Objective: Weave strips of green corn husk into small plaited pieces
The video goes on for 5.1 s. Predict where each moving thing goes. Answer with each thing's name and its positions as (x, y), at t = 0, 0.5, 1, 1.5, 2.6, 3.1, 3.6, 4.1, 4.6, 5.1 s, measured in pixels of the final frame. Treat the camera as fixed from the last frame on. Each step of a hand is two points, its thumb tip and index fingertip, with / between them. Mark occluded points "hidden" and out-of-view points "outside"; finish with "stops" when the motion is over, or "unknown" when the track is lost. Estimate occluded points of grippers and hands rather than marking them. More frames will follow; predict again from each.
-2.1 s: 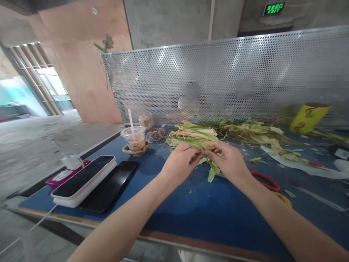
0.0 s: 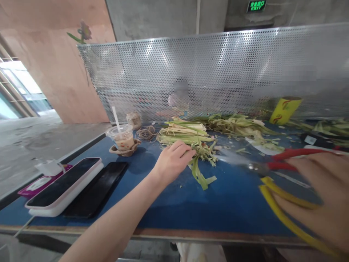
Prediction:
red and yellow scissors: hidden (246, 181) (243, 178) (242, 179) (256, 181) (262, 181) (262, 179) (263, 179) (255, 177) (276, 184)
green corn husk plait: (196, 164) (197, 166) (199, 168) (200, 170) (204, 191) (204, 191) (204, 191) (204, 183) (196, 166) (184, 146)
left hand: (191, 154)/(195, 154) (194, 157)/(196, 155) (196, 158)/(199, 155) (198, 159)/(199, 157) (233, 157)/(239, 163) (259, 163)/(260, 166) (275, 140)/(272, 142) (202, 199)/(201, 182) (189, 161)/(186, 168) (180, 141)/(183, 150)

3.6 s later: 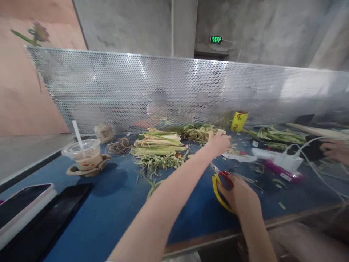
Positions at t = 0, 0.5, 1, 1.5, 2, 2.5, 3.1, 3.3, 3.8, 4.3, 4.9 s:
red and yellow scissors: (222, 183) (224, 183) (214, 183) (227, 187) stops
green corn husk plait: (155, 188) (176, 195) (169, 178) (159, 159) (164, 166) (169, 165) (166, 168) (166, 168) (163, 172) (160, 168) (165, 182)
left hand: (230, 149)/(229, 150) (171, 213)/(171, 195) (159, 176)/(158, 183) (151, 157)/(156, 165) (160, 171)/(162, 178) (149, 161)/(151, 169) (158, 176)/(162, 176) (160, 177)/(166, 164) (159, 169)/(159, 176) (154, 164)/(157, 170) (162, 186)/(161, 191)
right hand: (219, 180)/(223, 179) (222, 182)/(228, 184) (207, 180)/(211, 186) (161, 166)/(156, 157) (168, 157)/(163, 162) (167, 151)/(164, 155) (163, 145)/(160, 153) (164, 146)/(161, 153) (161, 162)/(165, 168) (165, 171)/(164, 177) (167, 170)/(180, 178)

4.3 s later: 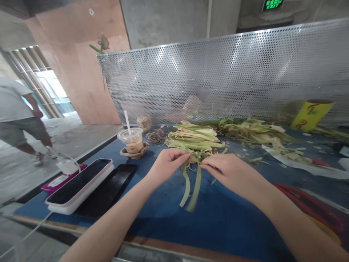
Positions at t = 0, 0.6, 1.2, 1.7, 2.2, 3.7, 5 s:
green corn husk plait: (194, 161) (199, 176) (198, 182) (193, 170) (194, 166) (197, 168) (194, 157)
left hand: (192, 156)/(195, 162) (203, 181)/(199, 185) (199, 176)/(192, 187) (195, 161)/(193, 171) (193, 163)/(196, 171) (197, 167)/(197, 177) (189, 154)/(189, 165)
right hand: (204, 165)/(202, 171) (208, 164)/(224, 176) (229, 178)/(233, 186) (210, 157)/(205, 146) (206, 160)/(196, 160) (203, 171)/(195, 172) (196, 162)/(190, 160)

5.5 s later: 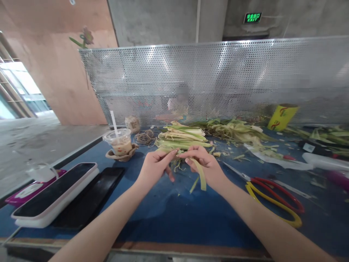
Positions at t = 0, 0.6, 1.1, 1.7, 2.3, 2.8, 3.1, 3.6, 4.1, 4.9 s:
green corn husk plait: (183, 156) (180, 162) (187, 157) (187, 160) (183, 159) (185, 163) (184, 169) (185, 169) (191, 171) (190, 169)
left hand: (178, 152)/(181, 157) (180, 155)/(180, 153) (186, 162)/(187, 161) (186, 164)/(186, 163) (183, 159)/(178, 162) (183, 162)/(181, 163) (187, 168)/(183, 168) (189, 175)/(183, 176) (194, 183)/(191, 183) (194, 174)/(191, 173)
right hand: (186, 160)/(180, 159) (187, 172)/(179, 168) (190, 154)/(194, 162) (188, 154)/(194, 169) (192, 174)/(197, 190) (191, 175)/(186, 187) (187, 178)/(189, 172) (191, 165)/(187, 167) (191, 163)/(193, 170) (191, 164)/(194, 171)

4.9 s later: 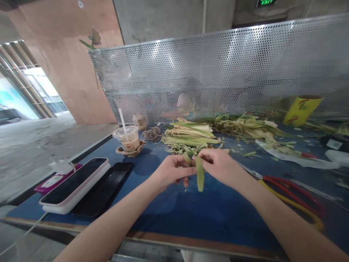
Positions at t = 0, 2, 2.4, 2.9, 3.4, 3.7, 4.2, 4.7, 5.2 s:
green corn husk plait: (196, 164) (190, 162) (195, 167) (192, 172) (196, 171) (198, 172) (199, 172) (200, 177) (197, 175)
left hand: (201, 170)/(198, 169) (189, 163)/(188, 163) (195, 174)/(193, 175) (198, 178)/(194, 183) (202, 175)/(194, 183) (201, 175)/(202, 179) (202, 180)/(206, 181) (203, 181)/(204, 186) (200, 173)/(197, 180)
right hand: (198, 160)/(201, 167) (214, 168)/(216, 173) (199, 163)/(204, 181) (196, 173)/(193, 168) (195, 167)/(202, 161) (196, 156)/(201, 167) (198, 149)/(201, 145) (205, 159)/(190, 158) (201, 171)/(197, 173)

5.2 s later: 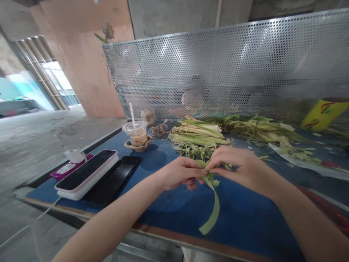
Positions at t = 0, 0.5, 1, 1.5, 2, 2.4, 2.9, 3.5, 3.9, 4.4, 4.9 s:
green corn husk plait: (208, 175) (208, 172) (208, 174) (209, 173) (209, 169) (206, 167) (205, 160) (222, 147) (222, 146) (210, 156) (203, 155)
left hand: (212, 173)/(207, 179) (210, 183)/(213, 178) (211, 182)/(214, 180) (212, 184)/(214, 180) (210, 176)/(211, 177) (206, 170)/(199, 158) (207, 167)/(196, 151) (209, 174)/(203, 158) (207, 173)/(200, 159) (203, 168)/(198, 174) (204, 151)/(200, 150)
right hand: (212, 170)/(207, 172) (212, 165)/(209, 168) (212, 170)/(210, 173) (210, 173)/(210, 173) (213, 161)/(210, 148) (201, 171)/(200, 157) (201, 162)/(200, 158) (223, 138)/(219, 139) (222, 139)/(221, 141) (207, 152)/(207, 153) (208, 156)/(205, 145)

